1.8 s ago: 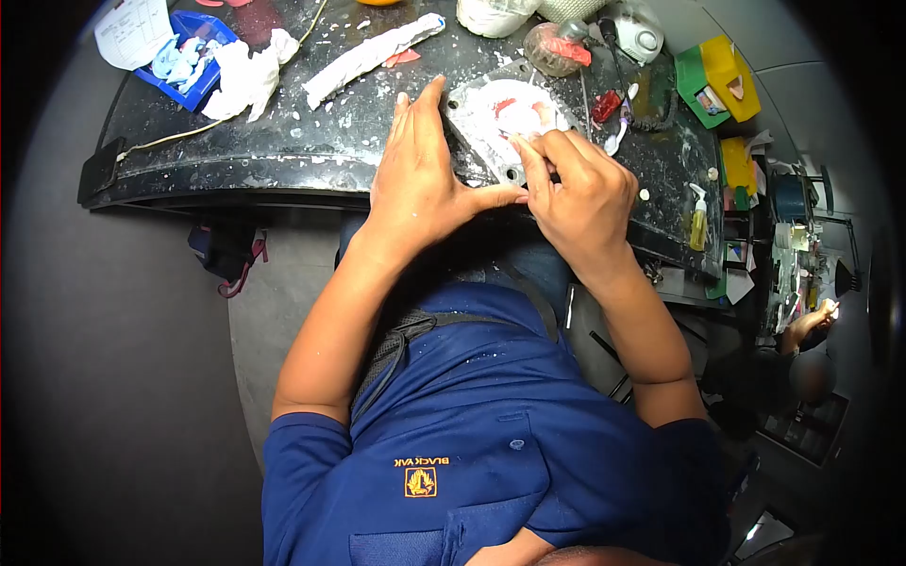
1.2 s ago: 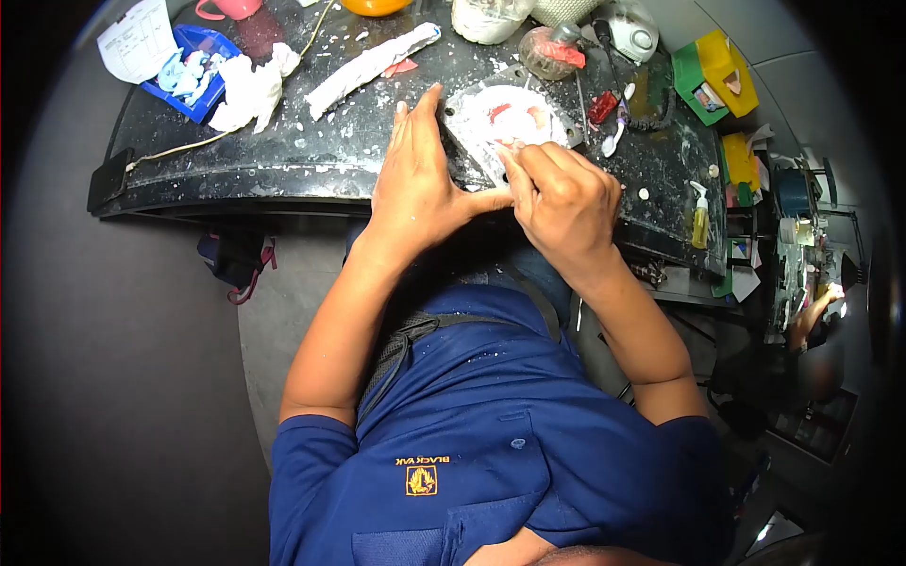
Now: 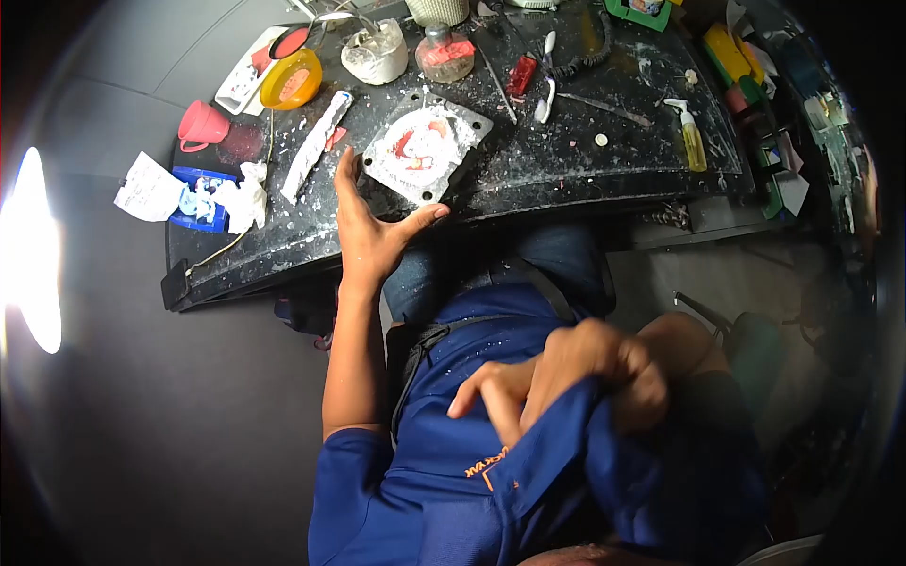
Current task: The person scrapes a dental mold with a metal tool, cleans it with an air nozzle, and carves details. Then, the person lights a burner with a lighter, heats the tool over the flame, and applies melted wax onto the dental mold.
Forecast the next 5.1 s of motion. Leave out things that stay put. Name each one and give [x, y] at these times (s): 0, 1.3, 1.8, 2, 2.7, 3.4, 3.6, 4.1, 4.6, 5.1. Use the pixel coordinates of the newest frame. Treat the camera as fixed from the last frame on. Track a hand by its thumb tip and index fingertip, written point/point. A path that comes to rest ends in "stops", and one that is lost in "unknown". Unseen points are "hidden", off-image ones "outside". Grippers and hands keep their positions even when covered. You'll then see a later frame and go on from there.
metal flask with plaster dental mold: [426, 146] [426, 146] [426, 146] [426, 146] [430, 140] [272, 329] [268, 363] [291, 379] [313, 379] [395, 430]
metal air nozzle gun: hidden hidden hidden hidden [671, 219] [728, 332] [611, 263] [608, 229] [445, 267] [336, 414]
left hand: [442, 209]/[347, 151] [445, 213]/[345, 150] [449, 213]/[344, 150] [454, 213]/[349, 146] [452, 181]/[382, 109] [310, 349]/[247, 350] [303, 375]/[250, 390] [322, 388]/[279, 403] [342, 387]/[304, 402] [408, 430]/[386, 446]
right hand: [593, 459]/[566, 467] [624, 415]/[592, 483] [621, 407]/[513, 424] [567, 302]/[558, 289] [659, 217]/[655, 218] [705, 361]/[709, 337] [602, 295]/[634, 285] [602, 244]/[618, 234] [441, 293]/[466, 279] [348, 426]/[349, 399]

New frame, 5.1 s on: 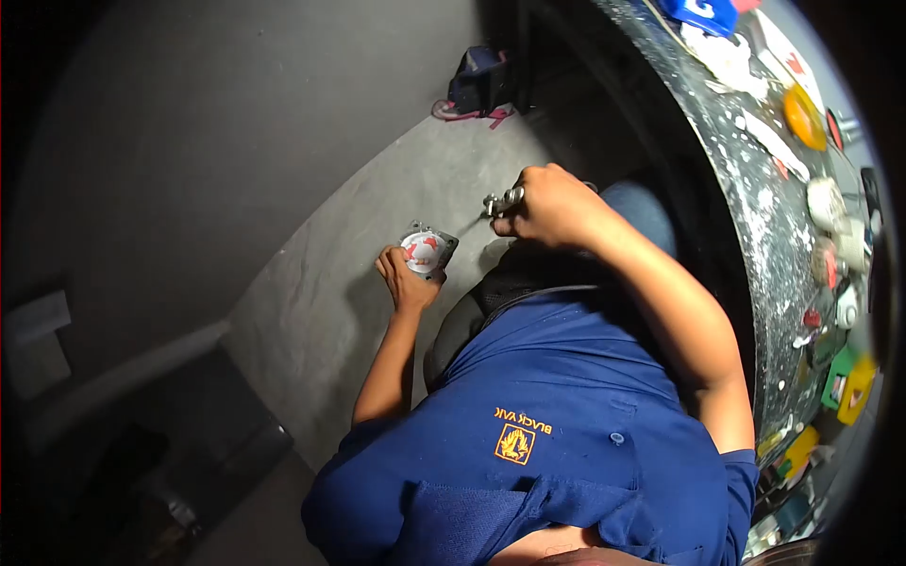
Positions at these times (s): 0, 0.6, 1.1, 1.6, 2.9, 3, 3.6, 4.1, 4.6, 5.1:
metal flask with plaster dental mold: [426, 252] [449, 231] [460, 234] [457, 228] [470, 214] [476, 212] [494, 204] [520, 196] [512, 198] [526, 184]
metal air nozzle gun: [500, 204] [514, 188] [507, 190] [521, 181] [557, 182] [555, 188] [759, 396] [725, 412] [725, 435] [727, 474]
left hand: [437, 269]/[406, 253] [461, 252]/[425, 232] [468, 259]/[445, 228] [462, 255]/[446, 226] [455, 210]/[461, 209] [460, 207]/[467, 209] [485, 200]/[473, 201] [510, 191]/[500, 188] [508, 192]/[503, 190] [500, 190]/[510, 168]
right hand: [497, 231]/[528, 215] [511, 205]/[539, 201] [503, 204]/[528, 199] [516, 198]/[545, 195] [555, 197]/[577, 199] [554, 202]/[575, 204] [746, 392]/[745, 411] [712, 414]/[709, 421] [709, 454]/[711, 443] [716, 479]/[716, 470]

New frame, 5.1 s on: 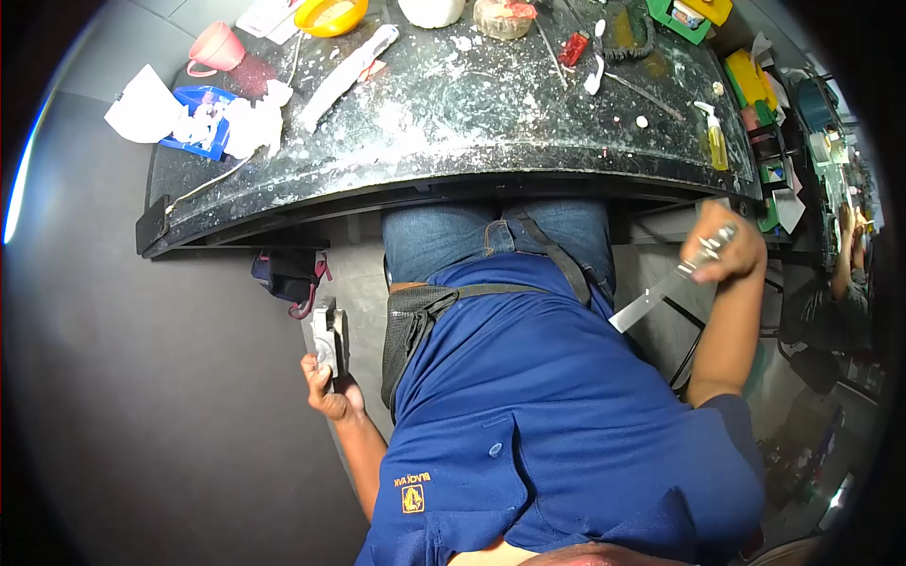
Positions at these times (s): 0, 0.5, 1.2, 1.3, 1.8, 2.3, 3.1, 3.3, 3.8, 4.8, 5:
metal flask with plaster dental mold: [330, 341] [361, 203] [479, 100] [479, 98] [455, 87] [457, 71] [480, 58] [481, 65] [470, 71] stops
metal air nozzle gun: [701, 255] [700, 217] [683, 213] [678, 216] hidden hidden hidden hidden hidden hidden hidden
metal carving knife: [644, 96] [644, 96] [644, 96] [644, 96] [644, 96] [637, 95] [692, 100] [651, 102] [563, 91] [528, 108] [530, 107]
left hand: [320, 371]/[312, 351] [388, 246]/[312, 221] [490, 149]/[437, 94] [491, 146]/[436, 93] [433, 142]/[390, 68] [519, 122]/[425, 56] [511, 112]/[438, 47] [503, 119]/[449, 39] [489, 113]/[420, 48] [495, 114]/[425, 51] [492, 114]/[428, 50]
right hand: [694, 279]/[690, 265] [684, 205]/[677, 205] [672, 204]/[673, 205] [673, 211]/[677, 208] [702, 134]/[704, 120] [653, 106]/[654, 100] [691, 127]/[677, 84] [690, 77]/[658, 93] [526, 78]/[519, 57] [503, 84]/[501, 72] [504, 82]/[503, 72]

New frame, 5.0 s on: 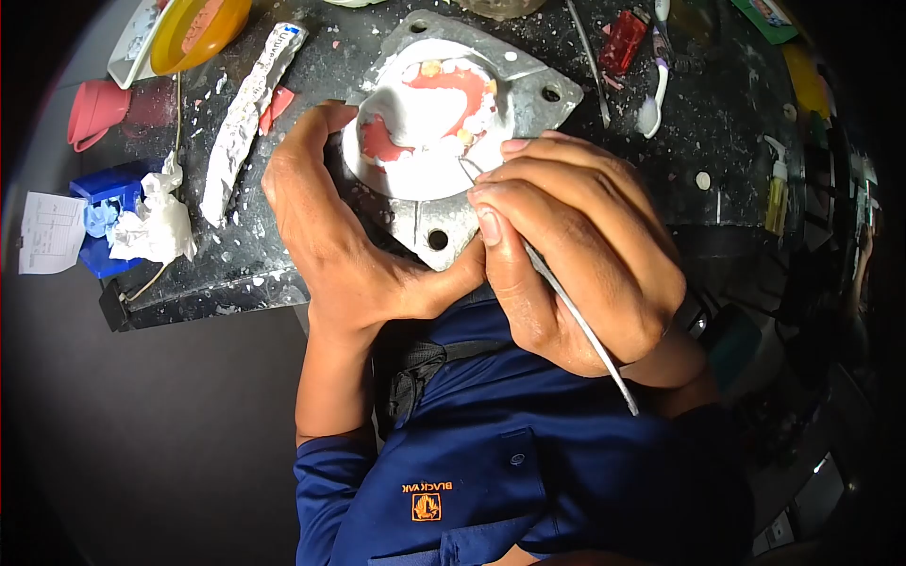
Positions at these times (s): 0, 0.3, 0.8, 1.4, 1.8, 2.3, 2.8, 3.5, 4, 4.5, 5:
metal flask with plaster dental mold: [446, 133] [446, 133] [432, 138] [419, 141] [415, 148] [420, 150] [419, 145] [424, 139] [443, 137] stops
metal carving knife: [549, 279] [565, 281] [607, 298] [642, 307] [634, 302] [593, 294] [667, 228] [558, 284] [544, 284] [548, 277] [572, 272]
left hand: [479, 212]/[341, 103] [472, 219]/[338, 103] [438, 237]/[328, 87] [403, 247]/[336, 80] [394, 236]/[348, 79] [393, 231]/[347, 86] [375, 277]/[318, 119] [480, 205]/[330, 119] [487, 203]/[375, 66] [485, 201]/[397, 58] [477, 218]/[429, 54]
right hand: [503, 209]/[503, 186] [521, 206]/[517, 184] [514, 205]/[514, 189] [519, 212]/[512, 188] [519, 212]/[505, 192] [498, 232]/[500, 218] [615, 215]/[616, 163] [513, 236]/[513, 212] [510, 229]/[509, 203] [515, 223]/[518, 204] [527, 226]/[532, 208]

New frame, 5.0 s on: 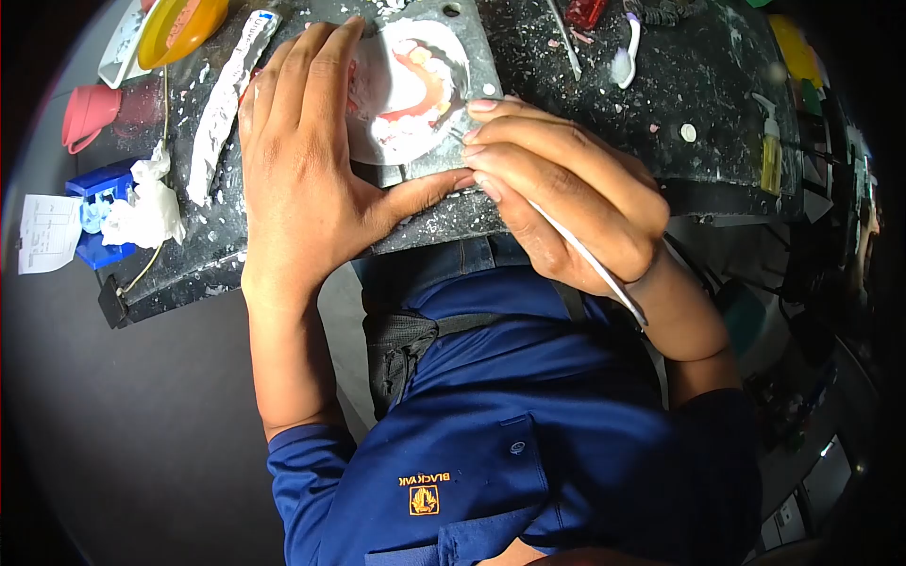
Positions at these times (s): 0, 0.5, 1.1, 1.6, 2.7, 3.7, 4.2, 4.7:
metal flask with plaster dental mold: [409, 91] [410, 92] [410, 94] [408, 98] [404, 103] [402, 118] stops
metal carving knife: [555, 226] [546, 231] [555, 227] [555, 233] [601, 225] [574, 221] [566, 225] [589, 211]
left hand: [449, 173]/[384, 16] [449, 174]/[389, 16] [425, 176]/[342, 23] [435, 187]/[362, 17] [378, 179]/[362, 21] [382, 170]/[391, 5] [385, 166]/[398, 2] [380, 170]/[387, 6]
right hand: [495, 170]/[495, 148] [481, 174]/[483, 151] [497, 164]/[480, 142] [493, 172]/[481, 150] [495, 148]/[482, 121] [464, 159]/[446, 135] [475, 157]/[458, 134] [493, 157]/[473, 133]

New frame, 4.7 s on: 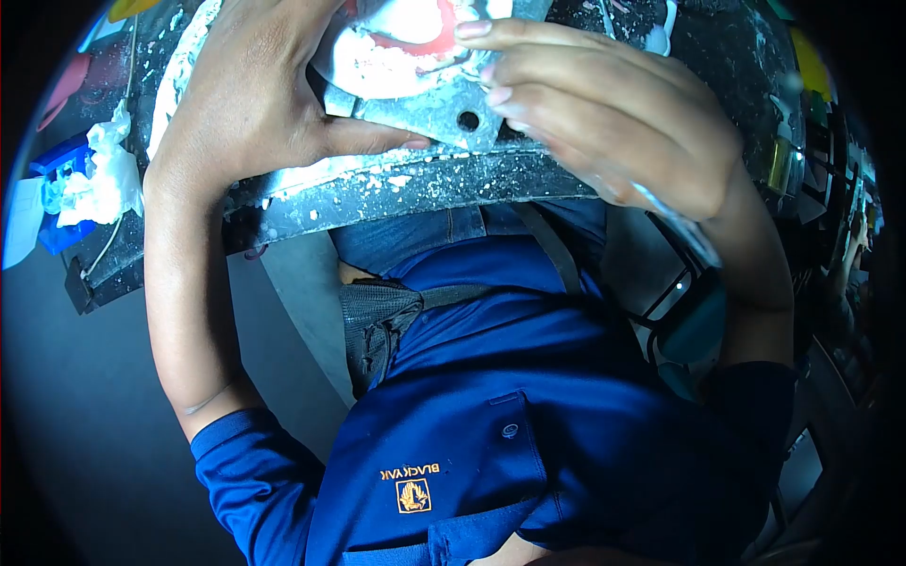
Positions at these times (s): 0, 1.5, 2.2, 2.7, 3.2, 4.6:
metal flask with plaster dental mold: [411, 57] [401, 13] [399, 16] [399, 19] [424, 20] [387, 16]
metal carving knife: [641, 192] [699, 29] [694, 15] [696, 23] [811, 147] outside
left hand: [373, 122]/outside [351, 174]/outside [366, 152]/outside [368, 144]/outside [419, 128]/outside [390, 121]/outside
right hand: [529, 114]/[512, 81] [709, 78]/outside [717, 63]/outside [672, 19]/outside [774, 87]/[725, 2] outside

